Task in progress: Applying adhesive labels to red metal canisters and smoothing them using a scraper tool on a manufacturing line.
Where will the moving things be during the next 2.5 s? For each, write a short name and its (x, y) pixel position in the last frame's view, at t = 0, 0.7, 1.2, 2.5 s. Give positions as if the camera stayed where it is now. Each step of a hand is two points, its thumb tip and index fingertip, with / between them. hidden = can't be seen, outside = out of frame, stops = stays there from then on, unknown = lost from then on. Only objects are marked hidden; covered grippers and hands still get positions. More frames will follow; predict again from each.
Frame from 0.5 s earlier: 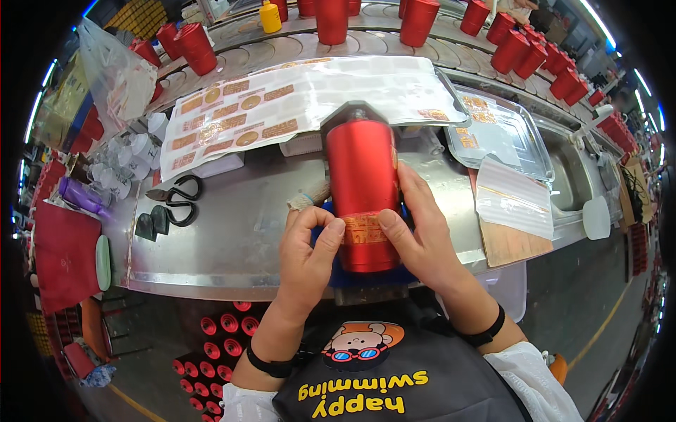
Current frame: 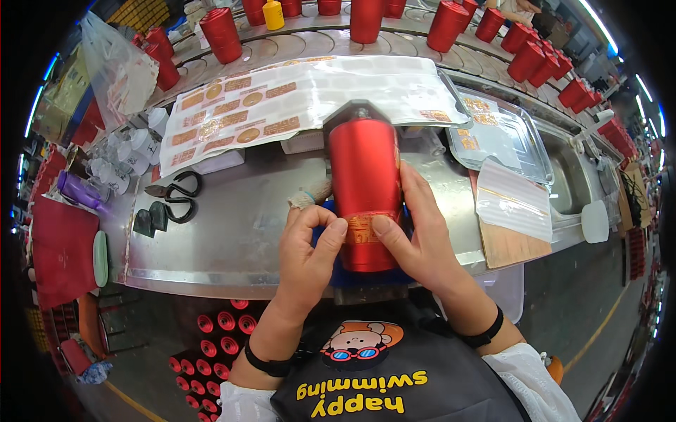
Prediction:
left hand: (339, 225)/(335, 232) (339, 224)/(335, 228) (380, 273)/(348, 224) (363, 261)/(382, 239)
right hand: (372, 225)/(404, 165) (377, 222)/(404, 163) (381, 222)/(403, 161) (417, 205)/(418, 186)

